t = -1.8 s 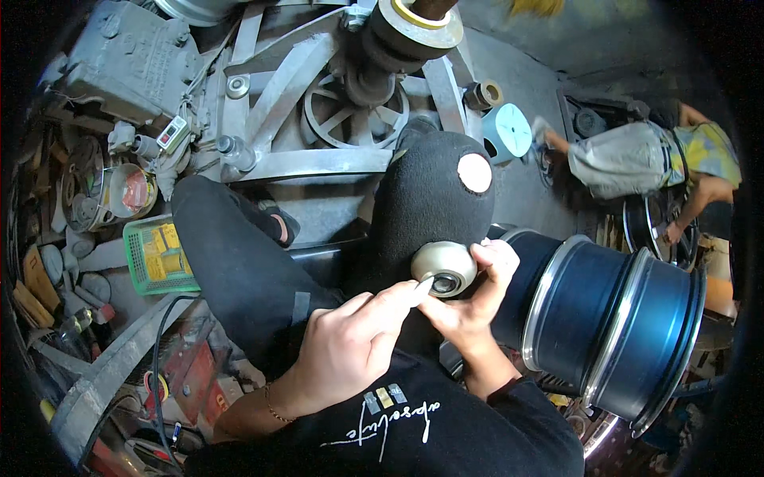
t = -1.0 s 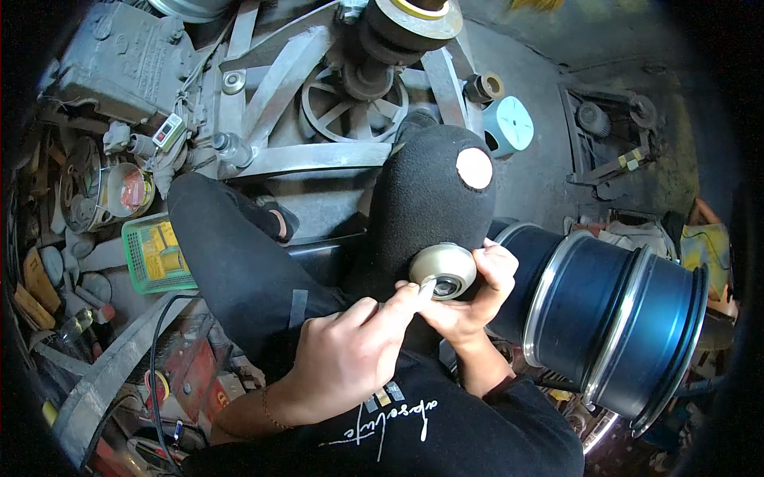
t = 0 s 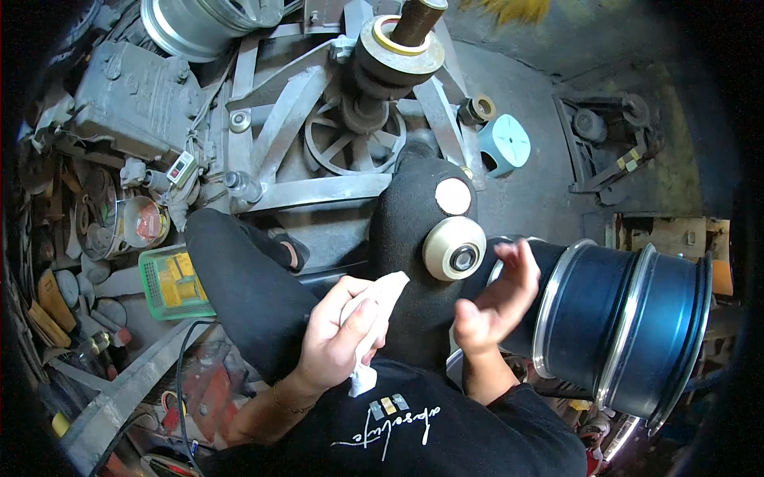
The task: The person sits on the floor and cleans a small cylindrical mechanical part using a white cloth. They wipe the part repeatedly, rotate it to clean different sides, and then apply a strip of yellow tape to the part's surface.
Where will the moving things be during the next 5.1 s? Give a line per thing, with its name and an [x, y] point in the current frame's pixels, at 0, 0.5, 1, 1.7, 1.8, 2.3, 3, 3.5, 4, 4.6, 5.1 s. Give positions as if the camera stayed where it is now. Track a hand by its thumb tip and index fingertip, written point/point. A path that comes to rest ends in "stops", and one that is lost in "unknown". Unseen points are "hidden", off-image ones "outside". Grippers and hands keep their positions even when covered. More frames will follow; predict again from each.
round silver metal cap: [455, 248] [455, 248] [455, 248] [455, 248] [455, 248] [455, 248] [455, 248] [455, 248] [445, 249] [428, 253] [431, 255]
white cloth: [372, 320] [382, 347] [357, 329] [354, 343] [360, 342] [386, 350] [384, 348] [350, 328] [409, 291] [400, 295] [398, 294]
thin metal blade: hidden hidden [401, 317] [431, 299] [435, 294] [457, 295] [453, 301] [389, 381] [408, 332] [429, 273] [440, 259]
left hand: [368, 303]/[383, 298] [388, 353]/[396, 327] [333, 333]/[324, 304] [324, 337]/[343, 294] [318, 327]/[336, 290] [352, 349]/[359, 273] [378, 361]/[379, 349] [348, 325]/[364, 309] [404, 271]/[417, 238] [408, 280]/[392, 218] [403, 288]/[400, 231]
right hand: [442, 310]/[515, 247] [380, 364]/[385, 334] [397, 340]/[392, 313] [395, 331]/[373, 306] [406, 323]/[385, 322] [430, 313]/[414, 314] [424, 318]/[410, 315] [387, 369]/[370, 357] [415, 289]/[459, 216] [419, 283]/[440, 229] [414, 288]/[446, 216]

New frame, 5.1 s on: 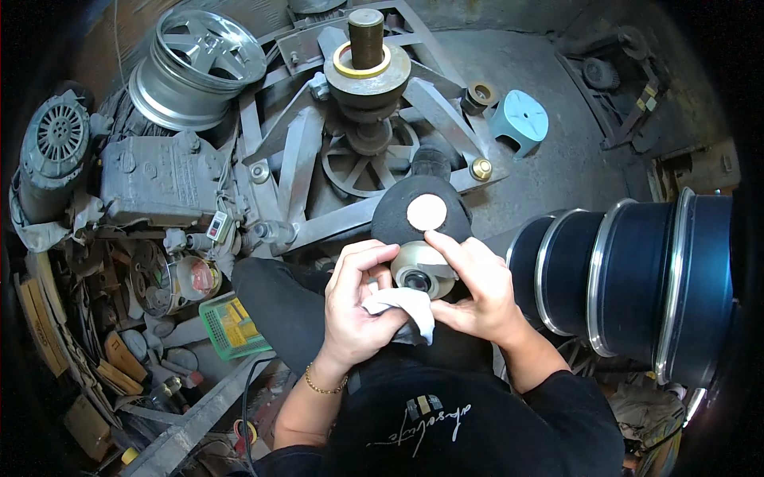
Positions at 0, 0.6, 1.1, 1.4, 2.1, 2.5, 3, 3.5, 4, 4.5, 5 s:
round silver metal cap: [421, 271] [423, 270] [409, 277] [410, 275] [403, 276] [400, 278] [411, 277] [426, 288] [422, 278] [422, 277] [433, 270]
white cloth: [405, 310] [394, 299] [393, 306] [400, 310] [389, 311] [391, 316] [394, 311] [398, 313] [396, 307] [400, 307] [402, 310]
thin metal blade: [437, 271] [437, 272] [419, 298] [419, 298] [402, 293] [406, 295] [447, 251] [463, 229] [467, 278] [477, 279] [487, 227]
left hand: [412, 303]/[394, 252] [395, 274]/[391, 248] [402, 301]/[382, 253] [410, 303]/[386, 257] [398, 300]/[380, 255] [390, 308]/[376, 261] [420, 316]/[384, 267] [406, 319]/[397, 277] [414, 305]/[393, 264] [415, 304]/[393, 267] [404, 295]/[401, 279]
right hand: [423, 301]/[428, 230] [419, 294]/[429, 230] [413, 298]/[420, 247] [417, 299]/[423, 247] [414, 308]/[407, 238] [416, 317]/[391, 238] [432, 291]/[409, 232] [445, 268]/[423, 240] [444, 303]/[436, 293] [443, 295]/[442, 291] [475, 239]/[452, 266]

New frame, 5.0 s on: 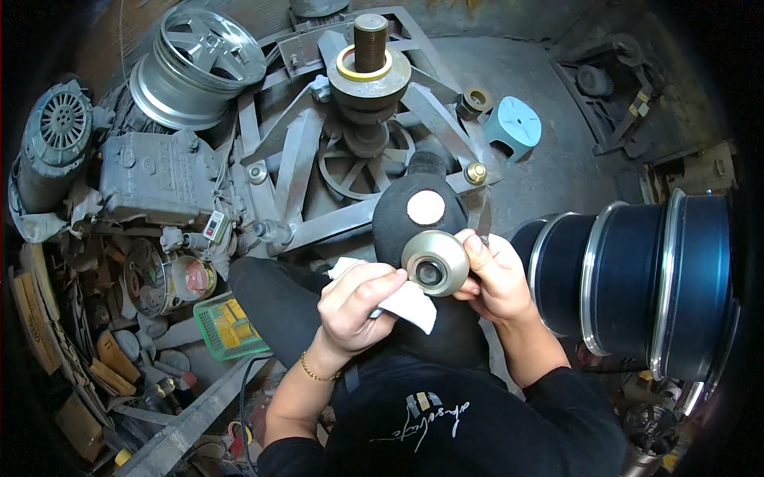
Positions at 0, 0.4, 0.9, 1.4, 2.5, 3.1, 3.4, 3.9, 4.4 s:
round silver metal cap: [434, 262] [436, 259] [437, 258] [435, 258] [430, 261] [428, 267] [432, 259] [447, 245] [450, 246]
white cloth: [403, 304] [378, 325] [350, 318] [352, 319] [408, 299] [409, 296] [412, 300] [379, 305] [396, 305]
thin metal blade: [485, 223] [485, 218] [484, 214] [484, 218] [489, 236] [489, 268] [489, 235] [496, 205] [493, 203]
left hand: [405, 290]/[403, 273] [403, 304]/[386, 282] [331, 275]/[362, 265] [335, 271]/[363, 271] [410, 280]/[397, 258] [417, 282]/[397, 247] [422, 293]/[404, 252] [359, 273]/[376, 257] [384, 280]/[391, 273]
right hand: [474, 234]/[451, 260] [475, 230]/[453, 252] [474, 230]/[453, 253] [476, 231]/[454, 254] [470, 254]/[444, 264] [460, 279]/[437, 279] [473, 249]/[449, 263] [488, 221]/[461, 239] [491, 220]/[461, 233]

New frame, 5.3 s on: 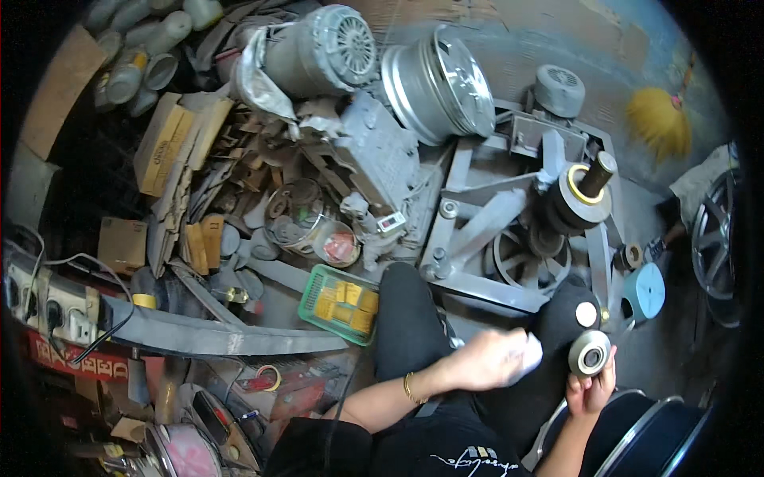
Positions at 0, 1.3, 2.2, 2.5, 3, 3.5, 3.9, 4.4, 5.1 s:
round silver metal cap: [590, 353] [585, 368] [585, 323] [587, 317] stops
white cloth: [525, 357] [293, 13] [275, 30] stops
thin metal blade: [625, 333] [612, 355] [623, 351] [621, 348] [615, 352] [607, 349] [600, 350] [599, 350] [541, 377]
left hand: [522, 350]/[515, 339] [284, 9]/[265, 11] [565, 354]/[583, 295] [570, 349]/[583, 290] [574, 348]/[582, 288] [571, 354]/[579, 282] [572, 353]/[579, 281] [571, 351]/[573, 282] [552, 384]/[547, 368]
right hand: [615, 348]/[602, 347] [607, 363]/[587, 371] [633, 348]/[618, 329] [629, 347]/[616, 332] [620, 348]/[608, 332] [609, 350]/[600, 335] [604, 348]/[599, 341] [602, 347]/[596, 340] [536, 388]/[540, 377]

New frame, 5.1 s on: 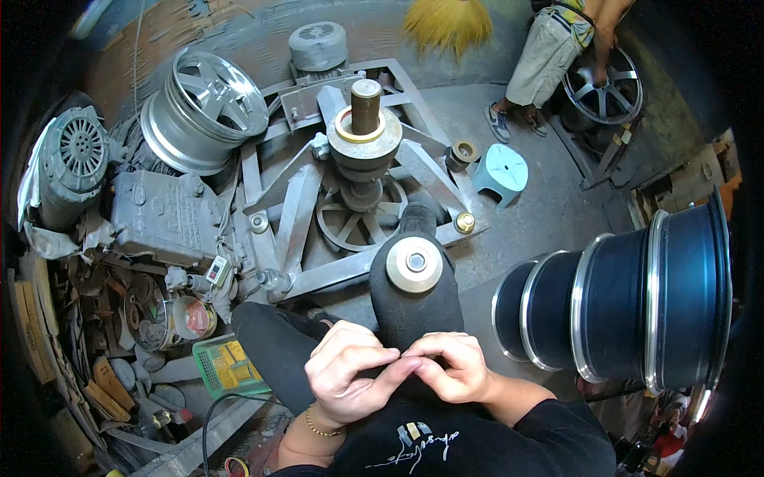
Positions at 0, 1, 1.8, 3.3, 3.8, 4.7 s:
thin metal blade: [403, 357] [380, 366] [372, 377] [111, 277] [109, 266] hidden
left hand: [419, 359]/[396, 353] [389, 362]/[360, 360] [375, 364]/[350, 366] [116, 285]/[120, 279] [117, 277]/[117, 277] [202, 323]/[208, 317]
right hand: [411, 365]/[407, 352] [385, 382]/[373, 365] [377, 391]/[362, 375] [469, 275]/[462, 262] [474, 277]/[469, 267] [481, 309]/[461, 306]

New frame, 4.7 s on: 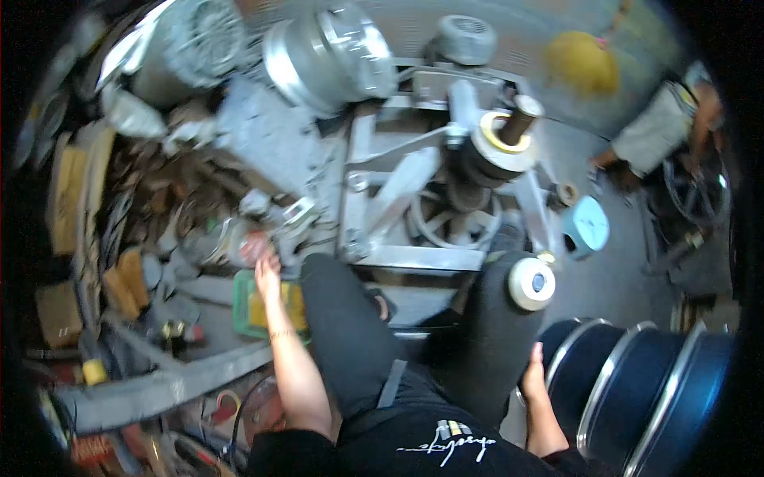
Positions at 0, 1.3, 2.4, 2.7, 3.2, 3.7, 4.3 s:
roll of yellow tape: [506, 131] [503, 133] [551, 173] [605, 123] [572, 108] [524, 215] [457, 232]
left hand: [260, 255]/[267, 251] [497, 157]/[472, 102] [540, 207]/[565, 142] [522, 217]/[475, 121] [474, 227]/[443, 178] [497, 266]/[485, 212] [454, 279]/[438, 257]
right hand: [536, 344]/[517, 334] [565, 312]/[586, 284] [571, 196]/[557, 184] [615, 153]/[595, 145] [584, 132]/[568, 136] [581, 196]/[557, 217] [546, 325]/[538, 318]

